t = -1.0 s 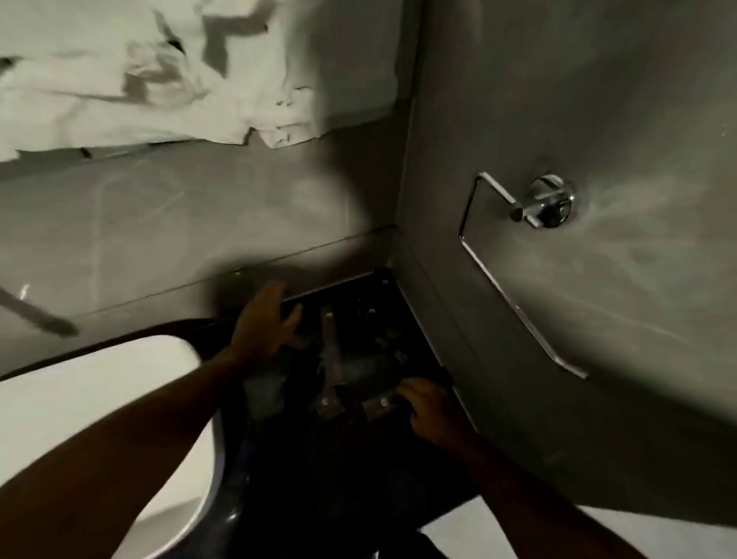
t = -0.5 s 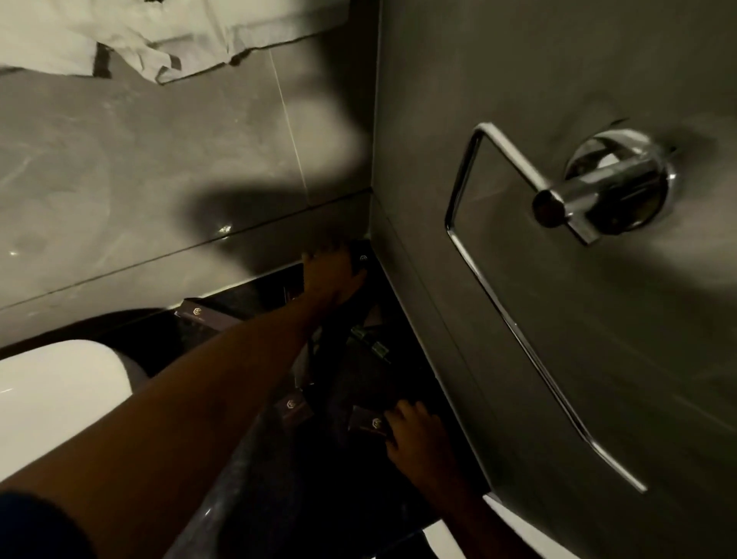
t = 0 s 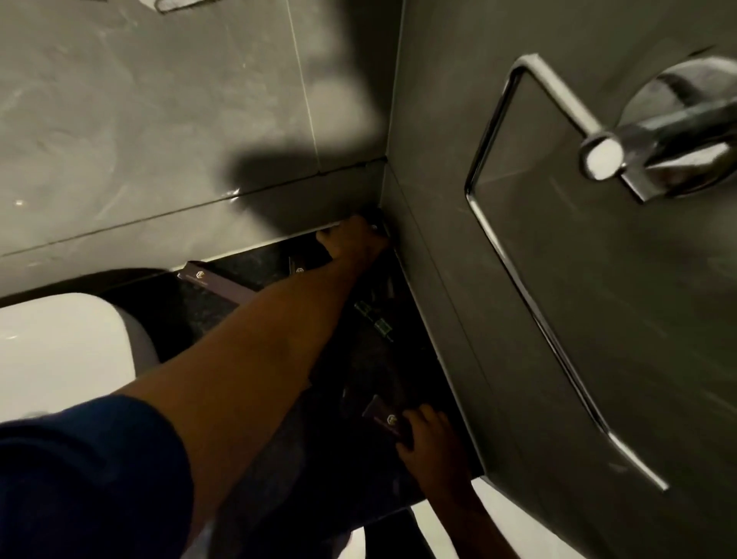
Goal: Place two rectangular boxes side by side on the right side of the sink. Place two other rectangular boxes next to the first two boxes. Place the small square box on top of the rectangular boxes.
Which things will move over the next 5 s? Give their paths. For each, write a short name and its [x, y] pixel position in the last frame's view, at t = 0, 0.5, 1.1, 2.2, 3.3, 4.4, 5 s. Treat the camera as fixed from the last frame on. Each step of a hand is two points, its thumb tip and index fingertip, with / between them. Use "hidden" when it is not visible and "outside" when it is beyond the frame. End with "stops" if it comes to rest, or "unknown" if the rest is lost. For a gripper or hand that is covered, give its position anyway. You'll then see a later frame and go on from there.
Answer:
long brown rectangular box: hidden [230, 487] [228, 518] [236, 503] stops
long brown rectangular box: [403, 429] [318, 470] [286, 488] [288, 480] stops
long brown rectangular box: [223, 287] [223, 287] [223, 287] [229, 287] [365, 422] [369, 437] [369, 437]
long brown rectangular box: [296, 314] [296, 314] [296, 314] [295, 304] [395, 416] [398, 429] [398, 429]
small square brown box: [294, 378] [294, 378] [294, 378] [294, 378] [294, 378] [235, 384] [234, 384]
small square dark box: [348, 268] [348, 268] [348, 268] [348, 268] [348, 268] [269, 370] [270, 376]
small dark bottle with green label: [383, 327] [383, 327] [383, 327] [383, 327] [383, 327] [383, 327] [360, 331]
left hand: [395, 233]/[368, 229] [260, 469]/[244, 484] [260, 480]/[239, 492] [234, 265]/[198, 286] [387, 425]/[356, 403] [226, 382]/[228, 366] [257, 392]/[241, 345]
right hand: [398, 438]/[401, 409] [308, 487]/[328, 458] [267, 480]/[295, 455] [284, 315]/[310, 298] [388, 441]/[399, 414] [279, 391]/[268, 352] [335, 347]/[340, 324]

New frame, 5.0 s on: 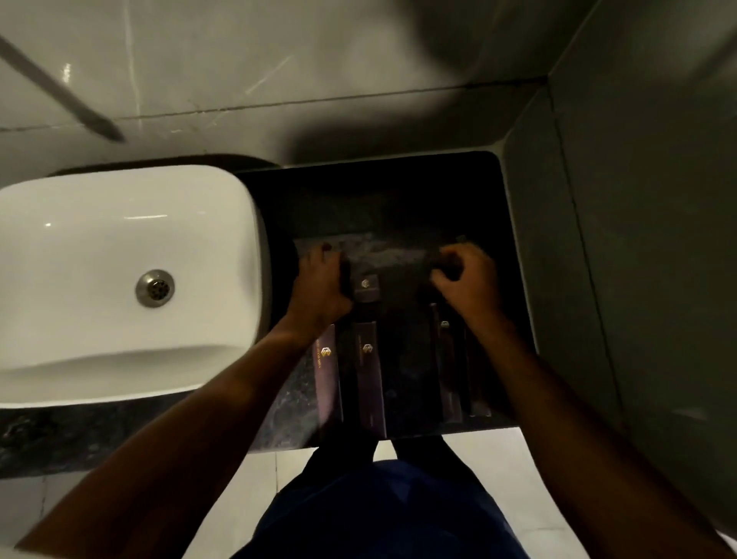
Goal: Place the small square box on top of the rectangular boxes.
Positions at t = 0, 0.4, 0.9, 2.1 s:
small dark bottle with green label: [463, 243] [463, 243] [427, 268] [435, 275]
small dark bottle with green label: [451, 266] [477, 262] [473, 271] [464, 276]
left hand: [352, 300]/[342, 254] [462, 251]/[478, 233] [431, 280]/[434, 259] [441, 286]/[441, 269]
right hand: [433, 274]/[442, 253] [464, 270]/[481, 252] [467, 279]/[471, 265] [458, 288]/[460, 270]

